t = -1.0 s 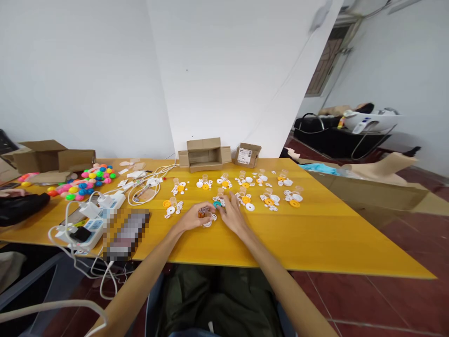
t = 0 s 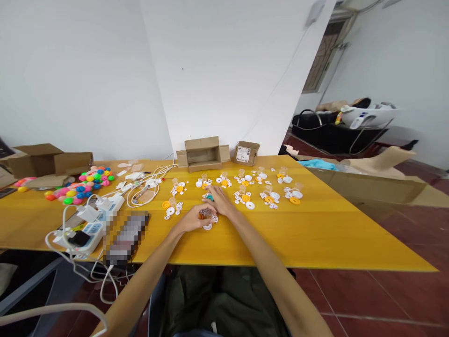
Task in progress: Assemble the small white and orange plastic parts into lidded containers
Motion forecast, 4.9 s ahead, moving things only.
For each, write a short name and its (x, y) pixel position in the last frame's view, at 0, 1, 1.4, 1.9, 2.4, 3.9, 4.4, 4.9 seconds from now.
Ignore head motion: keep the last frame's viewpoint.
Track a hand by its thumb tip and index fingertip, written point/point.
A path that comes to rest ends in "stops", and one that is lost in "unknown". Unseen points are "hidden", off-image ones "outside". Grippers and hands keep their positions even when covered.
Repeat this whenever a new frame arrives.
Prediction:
small clear plastic container: (207, 214) (206, 213) (207, 214) (208, 214) (209, 208) (210, 205) (221, 199) (221, 200)
left hand: (214, 221)/(216, 216) (215, 221)/(216, 215) (216, 226)/(216, 216) (219, 222)/(218, 217) (217, 212)/(215, 210) (210, 205)/(209, 206) (208, 199)/(207, 202) (209, 207)/(206, 206)
right hand: (203, 200)/(202, 192) (203, 195)/(199, 185) (217, 195)/(210, 190) (217, 201)/(213, 201) (221, 208)/(217, 211) (210, 209)/(210, 208) (227, 200)/(225, 200) (226, 203)/(224, 203)

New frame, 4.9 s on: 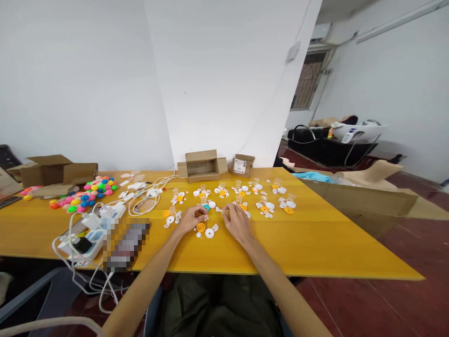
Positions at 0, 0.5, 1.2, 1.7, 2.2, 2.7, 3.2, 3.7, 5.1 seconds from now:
large white plastic gear: (209, 233) (209, 233) (210, 225) (208, 223) (208, 223) (208, 223) (208, 223) (207, 224) (211, 225)
right hand: (226, 213)/(223, 213) (220, 216)/(217, 216) (211, 224)/(207, 222) (212, 213)/(211, 214) (217, 212)/(215, 214) (220, 209)/(218, 212) (212, 217)/(210, 219) (206, 227)/(204, 225) (216, 221)/(214, 226)

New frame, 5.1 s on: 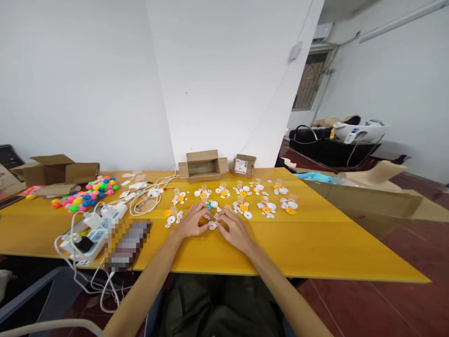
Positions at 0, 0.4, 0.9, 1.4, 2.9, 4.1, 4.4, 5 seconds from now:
large white plastic gear: (212, 226) (211, 224) (202, 207) (206, 213) (212, 225) stops
left hand: (212, 225)/(211, 220) (212, 227)/(211, 224) (203, 207)/(203, 208) (206, 215)/(206, 212) (213, 223)/(212, 219) (199, 204)/(201, 209) (200, 204)/(202, 210) (210, 217)/(212, 217)
right hand: (217, 221)/(215, 226) (218, 218)/(215, 222) (210, 224)/(211, 229) (218, 217)/(213, 221) (218, 218)/(212, 223) (198, 229)/(196, 231) (198, 228)/(195, 231) (221, 217)/(217, 223)

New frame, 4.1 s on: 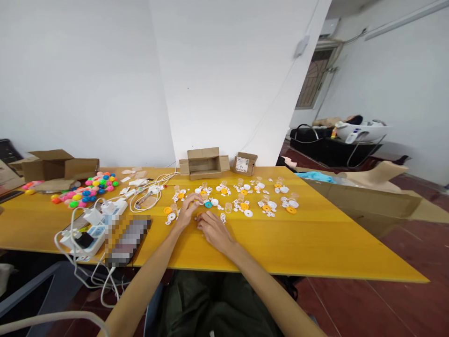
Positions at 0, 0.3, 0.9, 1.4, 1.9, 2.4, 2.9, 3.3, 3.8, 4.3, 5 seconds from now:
left hand: (199, 201)/(202, 206) (200, 202)/(202, 207) (210, 214)/(212, 214) (213, 227)/(214, 224) (213, 226)/(214, 224) (213, 226)/(214, 223) (207, 213)/(209, 209) (192, 214)/(197, 208) (193, 219)/(196, 219) stops
right hand: (198, 226)/(196, 228) (198, 225)/(195, 228) (221, 215)/(217, 220) (216, 218)/(213, 225) stops

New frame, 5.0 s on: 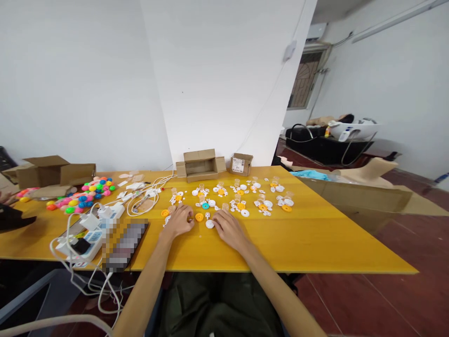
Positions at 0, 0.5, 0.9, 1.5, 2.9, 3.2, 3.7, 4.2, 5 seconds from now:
left hand: (189, 221)/(193, 220) (193, 218)/(191, 221) (189, 219)/(191, 222) (192, 215)/(193, 220) (205, 221)/(210, 225) (204, 222)/(208, 226) (204, 217)/(205, 221) (203, 220)/(207, 224) (206, 222)/(209, 227)
right hand: (214, 220)/(211, 225) (214, 220)/(212, 226) (213, 220)/(212, 226) (214, 220)/(211, 226) (214, 222)/(211, 226) (213, 222)/(210, 226) (208, 225)/(205, 224) stops

